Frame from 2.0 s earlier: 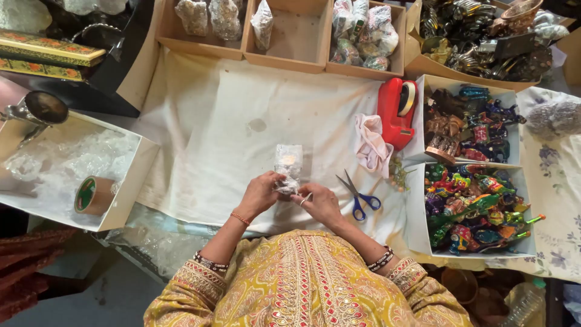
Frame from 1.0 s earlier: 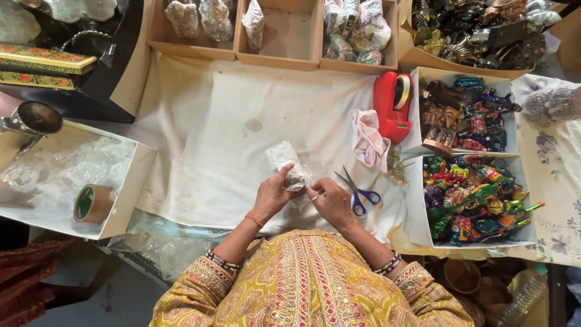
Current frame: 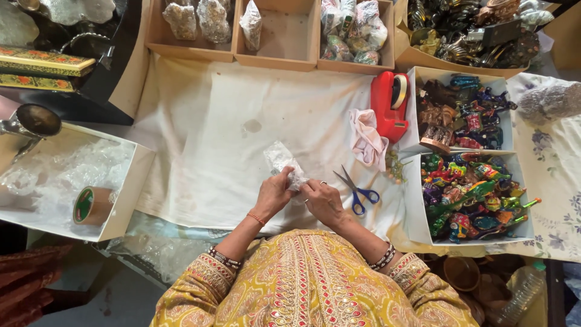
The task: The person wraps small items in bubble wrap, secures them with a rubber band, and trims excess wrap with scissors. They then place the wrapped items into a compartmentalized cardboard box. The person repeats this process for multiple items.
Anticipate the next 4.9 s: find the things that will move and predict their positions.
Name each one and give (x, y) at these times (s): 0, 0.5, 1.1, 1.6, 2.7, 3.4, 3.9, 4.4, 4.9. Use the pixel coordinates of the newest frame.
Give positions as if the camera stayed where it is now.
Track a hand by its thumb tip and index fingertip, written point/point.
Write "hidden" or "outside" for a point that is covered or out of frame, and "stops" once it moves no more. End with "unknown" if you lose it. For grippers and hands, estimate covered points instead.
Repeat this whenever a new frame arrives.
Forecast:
left hand: (296, 190)/(292, 169) (298, 189)/(289, 179) (292, 188)/(289, 178) (276, 169)/(269, 162) (264, 160)/(261, 148) (294, 193)/(292, 186) (282, 204)/(294, 185) (294, 191)/(293, 185) (293, 189)/(292, 184)
right hand: (305, 193)/(303, 190) (300, 184)/(301, 173) (291, 196)/(291, 190) (304, 189)/(293, 181) (294, 192)/(289, 185) (320, 190)/(314, 175) (309, 186)/(308, 173) (309, 189)/(307, 172) (309, 185)/(307, 173)

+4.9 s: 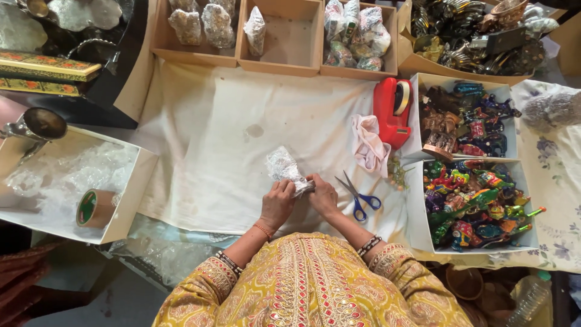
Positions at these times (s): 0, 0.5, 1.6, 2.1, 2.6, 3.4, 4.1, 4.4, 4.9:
bubble-wrapped figurine: (288, 171) (290, 163) (299, 159) (302, 165) (297, 167) (296, 170) stops
left hand: (294, 195)/(293, 190) (281, 161)/(278, 157) (292, 153)/(287, 142) (305, 168)/(302, 154) (312, 183)/(307, 167) (305, 194)/(300, 179) (304, 194)/(301, 188) (307, 190)/(299, 165) (302, 193)/(298, 191)
right hand: (311, 190)/(308, 178) (299, 166)/(305, 157) (303, 164)/(309, 148) (316, 175)/(315, 163) (314, 180)/(320, 170) (323, 178)/(319, 169) (314, 185)/(312, 180) (315, 191)/(311, 185) (309, 194)/(307, 191)

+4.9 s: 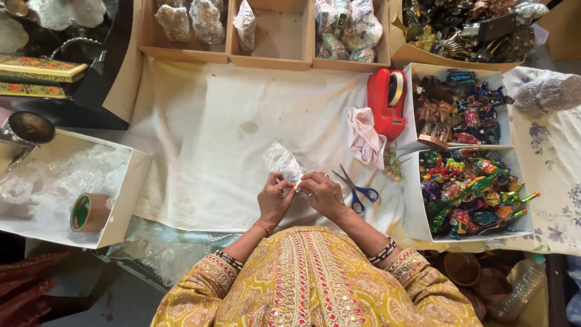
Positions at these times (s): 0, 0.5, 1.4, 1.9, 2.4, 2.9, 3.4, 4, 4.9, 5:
bubble-wrapped figurine: (285, 165) (284, 164) (288, 165) (289, 165) (302, 174) (306, 172) (304, 169) (302, 168) (307, 174) (306, 173)
left hand: (296, 188)/(292, 187) (299, 189)/(293, 186) (301, 189)/(295, 186) (301, 189)/(295, 187) (292, 167)/(288, 169) (298, 165)/(293, 165) (297, 162)/(292, 161) (295, 160)/(290, 161) (298, 166)/(297, 160) (296, 164)/(296, 159)
right hand: (303, 190)/(301, 186) (304, 188)/(299, 183) (308, 187)/(300, 183) (313, 180)/(311, 174) (316, 174)/(319, 176) (307, 177)/(310, 166) (312, 169)/(315, 163) (307, 170)/(309, 168) (309, 165)/(306, 156) (308, 165)/(305, 156)

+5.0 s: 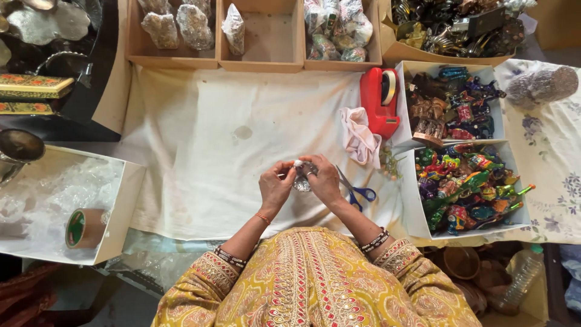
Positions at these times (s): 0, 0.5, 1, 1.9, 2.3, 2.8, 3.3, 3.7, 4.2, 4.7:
right hand: (306, 167)/(302, 159) (306, 167)/(304, 162) (315, 163)/(312, 155) (396, 112)/(397, 114) (388, 114)/(391, 115) (393, 120)/(391, 122) (389, 129)/(388, 133) (367, 141)/(366, 140) (301, 165)/(302, 167) (304, 166)/(307, 169)

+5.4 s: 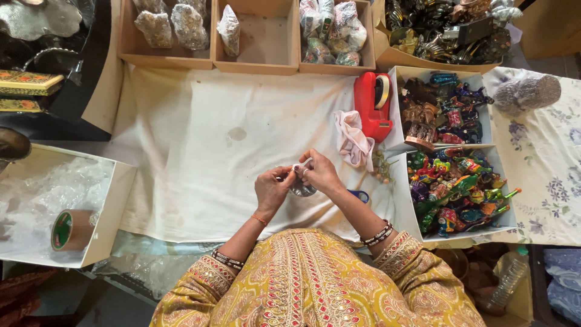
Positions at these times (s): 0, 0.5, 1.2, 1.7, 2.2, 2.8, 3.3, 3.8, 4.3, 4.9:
bubble-wrapped figurine: (302, 182) (295, 181) (292, 181) (292, 181) (293, 176) (290, 178) (287, 176) (287, 175) (286, 177) (285, 181)
left hand: (294, 171)/(292, 167) (287, 172)/(287, 168) (288, 172)/(289, 169) (286, 170)/(287, 167) (280, 169)/(281, 166) (279, 174)/(281, 167) (285, 191)/(286, 183) (286, 203)/(287, 194) (268, 192)/(264, 184) (276, 190)/(279, 176)
right hand: (296, 166)/(302, 162) (293, 168)/(297, 163) (294, 169)/(296, 165) (294, 170)/(297, 164) (307, 167)/(311, 157) (298, 175)/(294, 171) (302, 192)/(301, 180) (299, 197)/(302, 183) (282, 190)/(302, 166) (294, 190)/(286, 172)

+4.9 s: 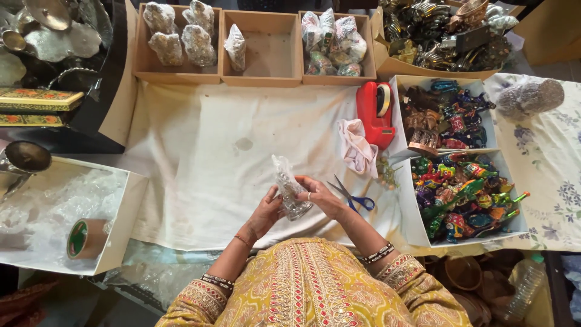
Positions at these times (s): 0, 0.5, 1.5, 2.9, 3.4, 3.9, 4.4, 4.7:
bubble-wrapped figurine: (290, 188) (279, 187) (283, 187) (295, 187) (305, 197) (297, 192) (294, 196) (296, 199)
left hand: (281, 197)/(284, 183) (286, 191)/(271, 177) (277, 174)/(272, 170) (289, 183)/(289, 183) (303, 194)/(293, 188) (294, 188)/(286, 180) (293, 187)/(290, 168) (293, 187)/(293, 180)
right hand: (298, 197)/(290, 180) (289, 190)/(280, 180) (287, 175)/(286, 175) (302, 186)/(298, 176) (314, 192)/(311, 174) (307, 182)/(302, 173) (308, 185)/(299, 176) (307, 189)/(300, 179)

